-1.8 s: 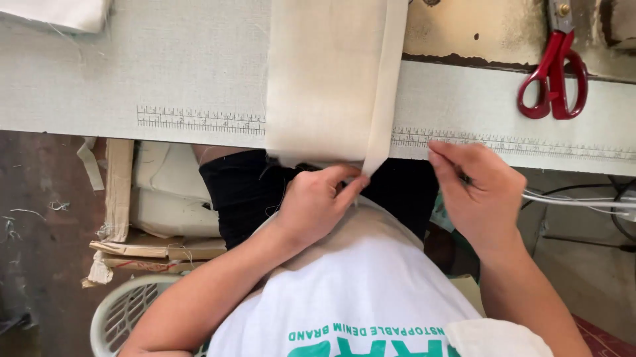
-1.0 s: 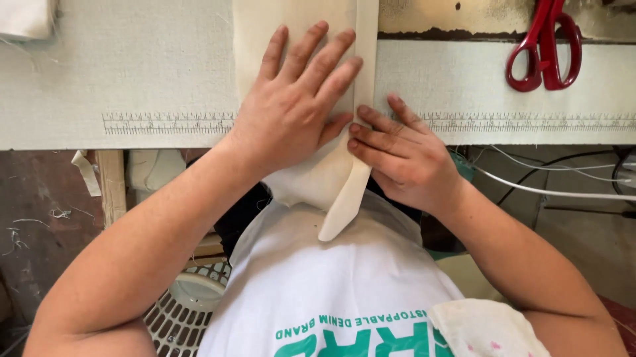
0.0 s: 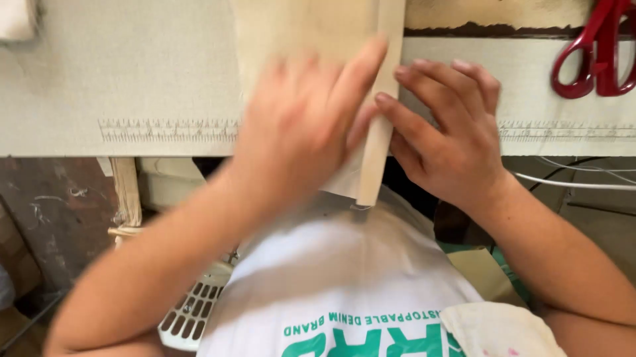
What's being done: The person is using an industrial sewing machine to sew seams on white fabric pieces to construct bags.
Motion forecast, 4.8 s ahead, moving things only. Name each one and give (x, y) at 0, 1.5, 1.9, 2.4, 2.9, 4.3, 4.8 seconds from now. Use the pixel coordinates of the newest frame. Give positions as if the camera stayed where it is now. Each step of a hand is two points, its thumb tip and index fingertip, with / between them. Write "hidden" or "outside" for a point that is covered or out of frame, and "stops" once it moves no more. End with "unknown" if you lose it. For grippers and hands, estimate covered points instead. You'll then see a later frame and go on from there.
white fabric piece with folded hem: (318, 69) (312, 23) (324, 45) (321, 47) (324, 42) outside outside
left hand: (372, 102)/(379, 47) (385, 82)/outside (369, 81)/(380, 10) (367, 106)/(377, 22) (377, 120)/(382, 32) unknown
right hand: (397, 118)/(383, 100) (386, 132)/(371, 116) (425, 133)/(404, 113) (419, 131)/(399, 112) (409, 139)/(380, 127) (424, 6)/outside outside

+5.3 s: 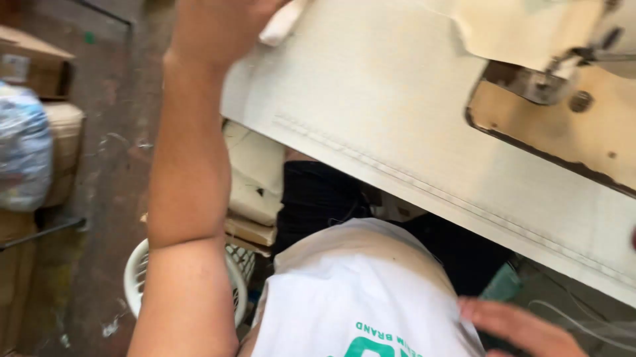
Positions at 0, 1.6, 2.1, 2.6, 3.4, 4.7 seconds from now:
white fabric piece: (282, 22) (413, 161) (396, 148) (432, 155) (433, 165) (438, 173)
left hand: (222, 5)/(275, 2) (370, 71)/(379, 68) unknown
right hand: outside/(471, 310) (541, 201)/(555, 198) (555, 197)/(575, 178) (589, 204)/(582, 204) (579, 214)/(576, 218) (523, 255)/(525, 243)

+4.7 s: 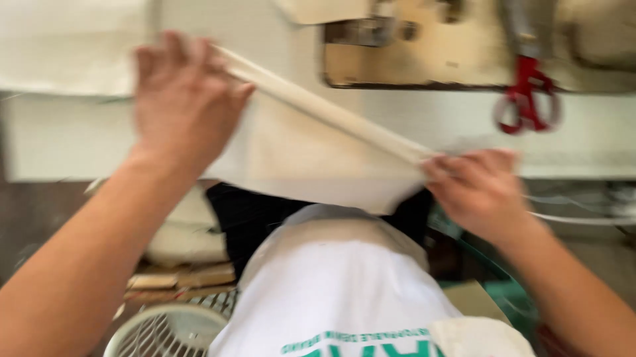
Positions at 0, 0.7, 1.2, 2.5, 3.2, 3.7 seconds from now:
white fabric piece: (313, 144) (326, 131) (326, 105) (322, 120) (330, 167) (329, 138)
left hand: (251, 89)/(218, 61) (379, 138)/(369, 66) (378, 105)/(369, 52) (357, 214)/(330, 200) (369, 141)/(350, 127) (375, 154)/(370, 115)
right hand: (429, 178)/(424, 168) (384, 114)/(395, 82) (375, 89)/(376, 50) (450, 181)/(450, 176) (380, 190)/(368, 187) (379, 190)/(370, 182)

